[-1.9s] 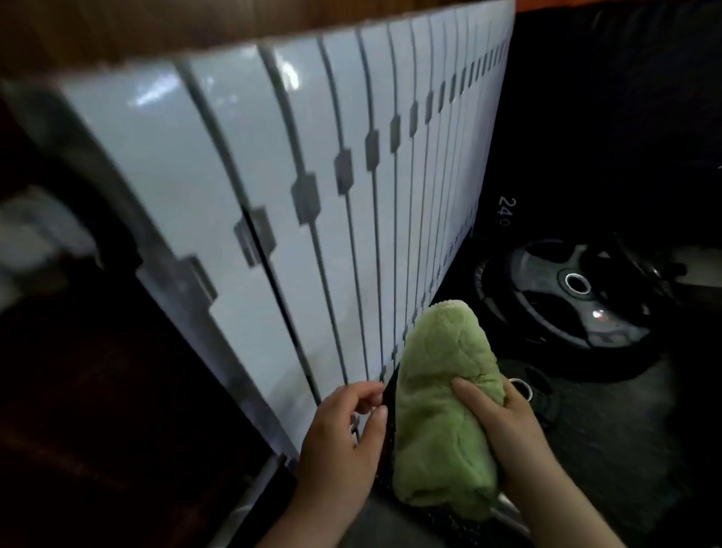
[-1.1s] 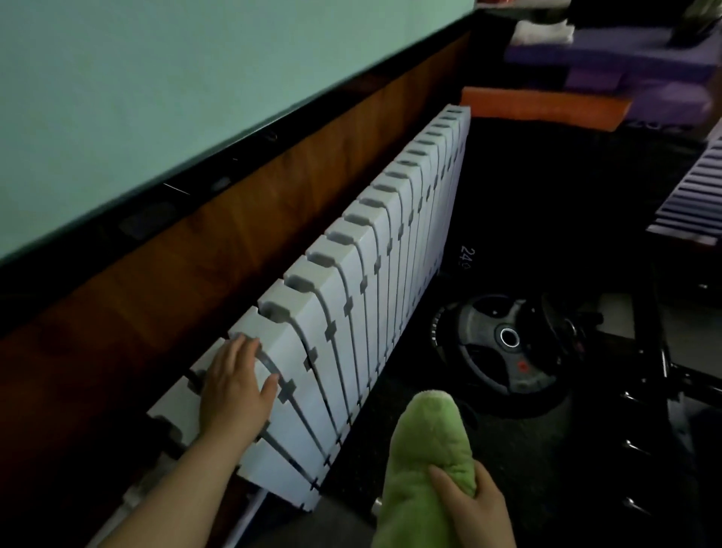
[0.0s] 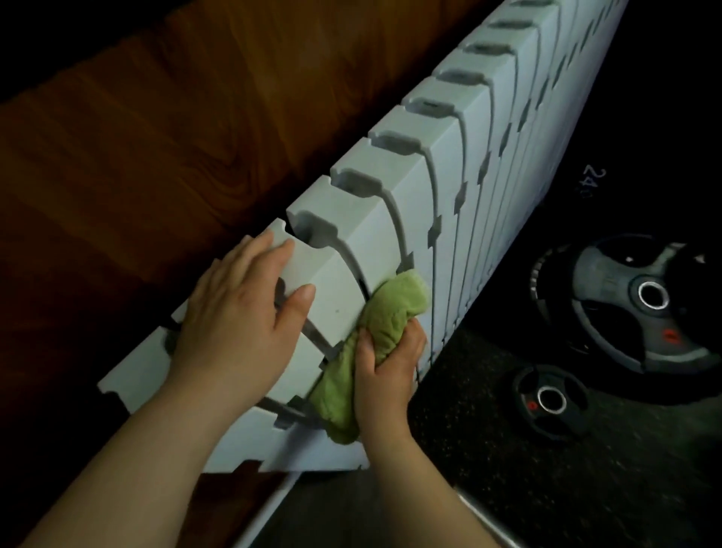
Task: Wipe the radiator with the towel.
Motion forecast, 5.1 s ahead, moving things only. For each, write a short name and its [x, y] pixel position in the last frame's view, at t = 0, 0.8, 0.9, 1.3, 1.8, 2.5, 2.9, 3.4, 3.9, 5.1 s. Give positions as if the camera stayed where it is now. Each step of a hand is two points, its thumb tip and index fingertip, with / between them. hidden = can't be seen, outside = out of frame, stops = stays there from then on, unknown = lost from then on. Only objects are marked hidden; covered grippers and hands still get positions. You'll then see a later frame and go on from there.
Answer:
green towel: [363, 345] [354, 378] [363, 371] [319, 424] [301, 471] [349, 463] [348, 452] [348, 451] [367, 438] [353, 470]
left hand: [310, 281]/[292, 224] [253, 332]/[243, 282] [255, 361]/[230, 308] [216, 411]/[210, 340] [242, 439]/[202, 393] [305, 464]/[276, 467] [307, 461]/[291, 475] [304, 455]/[289, 472] [331, 458]/[326, 470] [333, 463]/[328, 477]
right hand: [358, 328]/[379, 300] [355, 370]/[368, 327] [369, 359]/[374, 334] [312, 435]/[323, 371] [299, 461]/[312, 427] [343, 477]/[353, 438] [340, 453]/[357, 422] [342, 454]/[358, 422] [362, 441]/[381, 418] [356, 446]/[362, 421]

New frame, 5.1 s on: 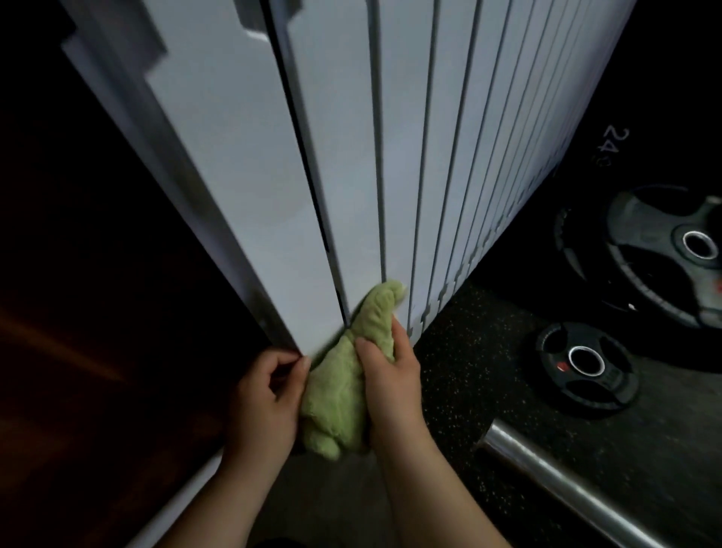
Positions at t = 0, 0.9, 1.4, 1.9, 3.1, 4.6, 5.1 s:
green towel: [346, 373] [405, 220] [430, 94] outside [411, 261] [411, 267] [434, 239]
left hand: [317, 352]/[308, 364] [299, 114]/[306, 49] [306, 109]/[307, 38] [301, 126]/[309, 57] [360, 315]/[367, 259] [349, 329]/[371, 287] [382, 299]/[377, 263]
right hand: [355, 336]/[367, 297] [391, 210]/[424, 166] [418, 87]/[455, 21] outside [394, 263]/[433, 217] [433, 221]/[432, 208] [456, 195]/[457, 172]

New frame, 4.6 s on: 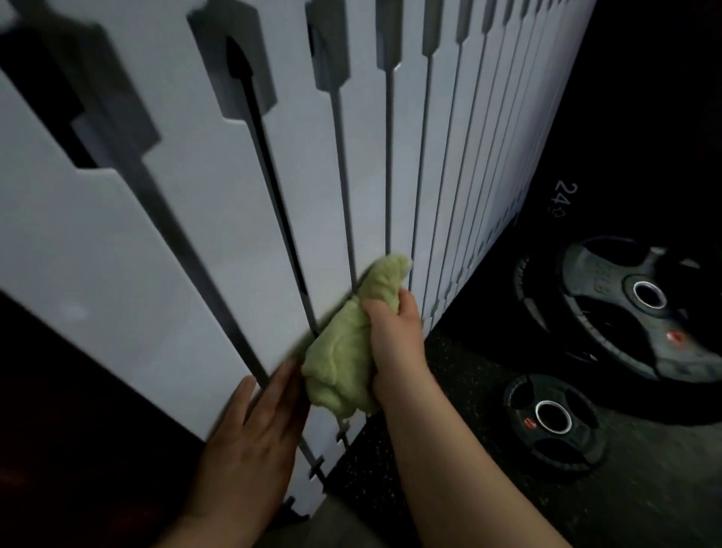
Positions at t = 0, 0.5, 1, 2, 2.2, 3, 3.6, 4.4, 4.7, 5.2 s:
green towel: [350, 341] [368, 316] [641, 112] outside outside outside outside outside outside outside
left hand: [277, 418]/[304, 368] [293, 401]/[295, 354] outside outside outside outside outside outside outside outside
right hand: [371, 294]/[372, 279] [386, 273]/[389, 248] [607, 81]/[610, 2] outside outside outside outside outside outside outside

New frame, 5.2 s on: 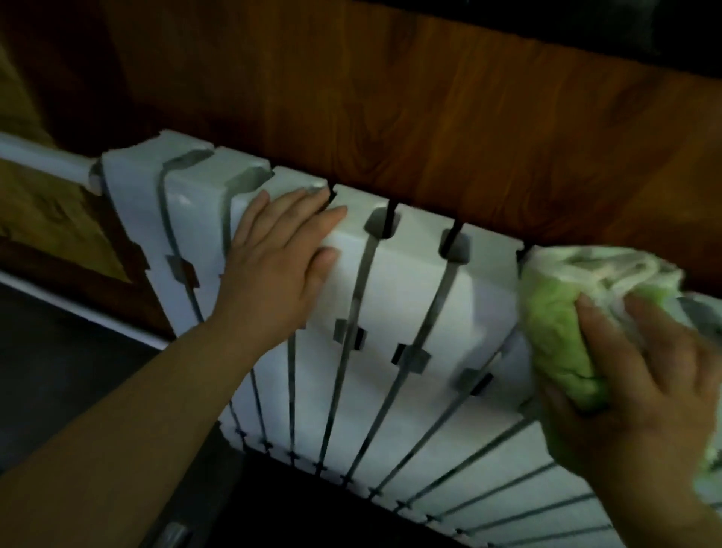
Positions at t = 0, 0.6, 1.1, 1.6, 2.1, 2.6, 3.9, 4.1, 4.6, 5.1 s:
green towel: [587, 333] [386, 412] [414, 398] [385, 424] [344, 454] [343, 472] [376, 471] [399, 458] [522, 421] [633, 404]
left hand: [329, 234]/[332, 196] [328, 247]/[321, 186] [324, 345]/[306, 299] [282, 390]/[277, 349] [272, 400]/[268, 366] [271, 425]/[268, 388] [319, 437]/[312, 401] [338, 436]/[327, 399] [415, 417]/[412, 371] [484, 402]/[495, 359]
right hand: [544, 340]/[586, 282] [351, 424]/[336, 403] [398, 403]/[387, 380] [384, 430]/[369, 413] [319, 459]/[309, 444] [311, 489]/[317, 494] [356, 485]/[346, 471] [401, 460]/[386, 451] [527, 424]/[537, 402] [623, 414]/[689, 381]

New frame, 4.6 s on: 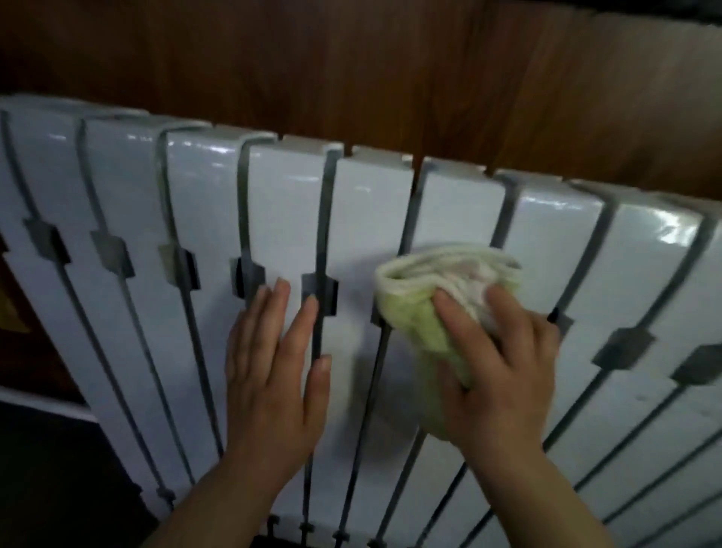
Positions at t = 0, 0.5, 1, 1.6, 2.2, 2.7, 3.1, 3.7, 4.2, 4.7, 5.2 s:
green towel: [438, 320] [537, 271] [588, 284] [551, 444] [468, 473] [427, 498] outside outside [662, 397] outside [660, 473]
left hand: [322, 342]/[313, 290] [402, 320]/[395, 254] [411, 320]/[395, 251] [409, 372]/[382, 322] [378, 407]/[369, 366] [330, 483]/[332, 444] [323, 489]/[330, 447] [331, 494]/[336, 453] [496, 429]/[537, 399] [601, 352]/[656, 295] [585, 351]/[648, 307]
right hand: [444, 326]/[446, 291] [534, 292]/[573, 222] [559, 304]/[606, 242] [533, 456]/[529, 431] [463, 473]/[445, 468] [427, 511]/[411, 495] outside outside [617, 402]/outside [720, 362]/outside [676, 464]/outside

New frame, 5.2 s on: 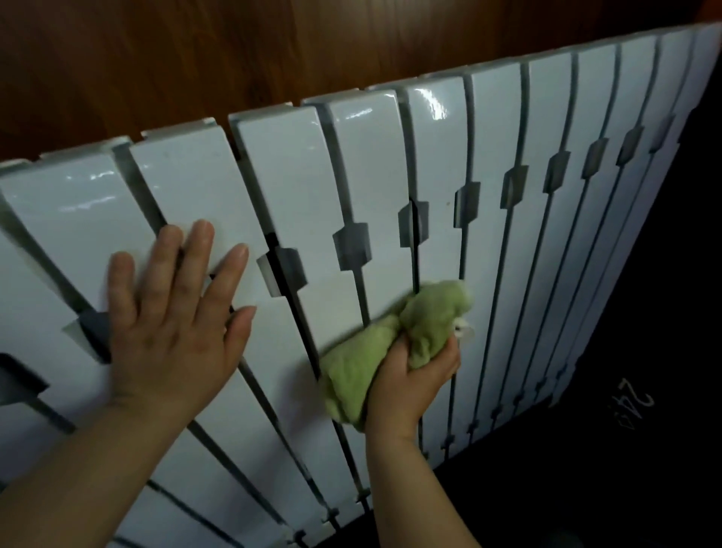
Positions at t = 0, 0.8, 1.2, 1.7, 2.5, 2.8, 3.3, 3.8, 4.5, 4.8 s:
green towel: [389, 342] [336, 291] [380, 403] [390, 448] [395, 488] [393, 491] [417, 434] [420, 425] [436, 323] [444, 250]
left hand: [251, 291]/[238, 229] [260, 356]/[265, 305] [267, 355]/[271, 307] [290, 403]/[308, 361] [319, 455]/[335, 412] [325, 458]/[333, 415] [363, 377]/[375, 334] [352, 369]/[362, 325] [344, 370]/[362, 325] [330, 354]/[359, 315]
right hand: [398, 327]/[431, 305] [321, 292]/[370, 253] [384, 381]/[414, 367] [405, 449]/[427, 434] [409, 471]/[426, 476] [409, 468]/[426, 472] [438, 422]/[453, 421] [442, 387]/[463, 378] [466, 304]/[483, 285] [444, 255]/[470, 218]

